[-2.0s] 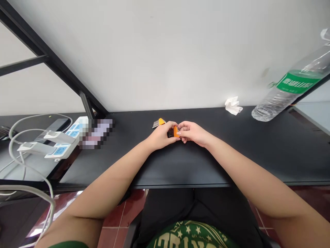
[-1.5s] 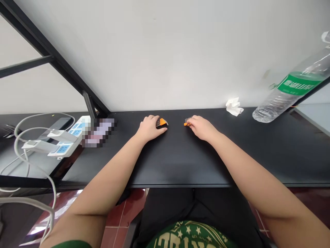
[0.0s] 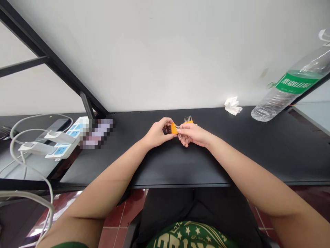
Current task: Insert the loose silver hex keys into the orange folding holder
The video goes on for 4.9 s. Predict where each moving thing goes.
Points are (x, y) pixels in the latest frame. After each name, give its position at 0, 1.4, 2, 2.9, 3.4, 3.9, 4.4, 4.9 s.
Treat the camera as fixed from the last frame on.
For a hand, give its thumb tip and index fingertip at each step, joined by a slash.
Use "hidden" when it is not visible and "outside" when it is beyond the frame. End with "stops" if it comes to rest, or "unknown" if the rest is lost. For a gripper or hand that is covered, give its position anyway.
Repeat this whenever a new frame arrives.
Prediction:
largest silver hex key: hidden (182, 133) (181, 131) (181, 138) (186, 140) (186, 139) (185, 140) (190, 140)
right hand: (174, 130)/(180, 135) (180, 124)/(185, 135) (180, 119)/(186, 132) (180, 126)/(189, 134) (186, 126)/(194, 134) (191, 128)/(194, 132) (192, 135)/(194, 135) (198, 137)/(199, 136)

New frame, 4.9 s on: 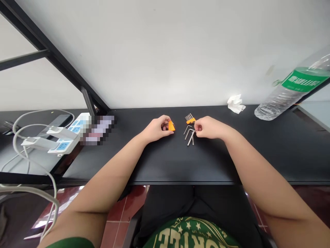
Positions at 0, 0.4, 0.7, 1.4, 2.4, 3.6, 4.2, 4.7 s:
orange folding hex key holder: (171, 126) (171, 126) (171, 126) (172, 127) (171, 127) (178, 128) stops
largest silver hex key: (191, 138) (194, 140) (194, 140) (181, 137) stops
left hand: (173, 133)/(171, 124) (173, 134)/(171, 124) (173, 134)/(171, 124) (174, 134)/(171, 124) (174, 134)/(171, 124) (178, 136)/(179, 125) (181, 135)/(182, 128) (180, 134)/(180, 125)
right hand: (200, 135)/(200, 134) (200, 135)/(198, 133) (192, 132)/(186, 129) (193, 134)/(187, 134) (189, 133)/(184, 130) (178, 125)/(180, 131) (180, 125)/(183, 131) (182, 123)/(185, 130)

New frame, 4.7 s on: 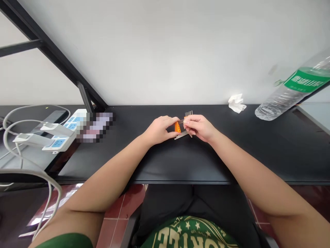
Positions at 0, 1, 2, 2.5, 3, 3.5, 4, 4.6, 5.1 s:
orange folding hex key holder: (177, 127) (171, 125) (171, 125) (170, 126) (169, 124) stops
largest silver hex key: (181, 136) (181, 136) (181, 136) (181, 136) (181, 140) (180, 126) (179, 127) (175, 128) (176, 129)
left hand: (180, 133)/(180, 123) (174, 131)/(174, 122) (174, 131)/(174, 122) (173, 132)/(174, 121) (172, 130)/(173, 119) (173, 130)/(174, 119) (176, 131)/(176, 119) (171, 128)/(175, 115) (173, 129)/(175, 118)
right hand: (183, 122)/(186, 128) (190, 124)/(194, 130) (192, 126)/(189, 130) (190, 130)/(189, 131) (190, 138)/(190, 139) (188, 124)/(186, 128) (181, 128)/(182, 130) (190, 134)/(190, 137) (191, 137)/(191, 138)

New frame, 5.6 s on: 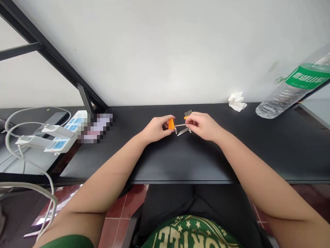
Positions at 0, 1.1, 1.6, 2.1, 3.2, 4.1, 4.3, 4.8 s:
silver hex key: (183, 133) (183, 133) (183, 133) (183, 133) (180, 125) (178, 127) (176, 125) (175, 126)
right hand: (189, 125)/(188, 127) (188, 126)/(186, 132) (181, 127)/(183, 127) (191, 134)/(192, 136) (188, 125)/(184, 128) (186, 129)/(182, 128) (189, 131)/(188, 132) (192, 134)/(192, 135)

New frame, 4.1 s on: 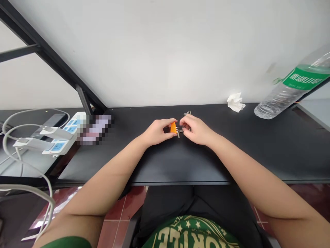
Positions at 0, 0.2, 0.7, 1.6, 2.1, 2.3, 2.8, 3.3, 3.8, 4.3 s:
silver hex key: (181, 132) (181, 132) (183, 133) (179, 126) (179, 126) (179, 126) stops
silver hex key: hidden hidden hidden (182, 131) (182, 131) (182, 131) (182, 131) (184, 135) (179, 124) (179, 124)
right hand: (185, 130)/(182, 129) (188, 132)/(188, 133) (192, 135)/(192, 135) (187, 126)/(182, 130) (187, 125)/(181, 129) (188, 125)/(182, 129) (186, 129)/(182, 128) (191, 135)/(191, 136) (188, 125)/(185, 128) (187, 123)/(181, 127)

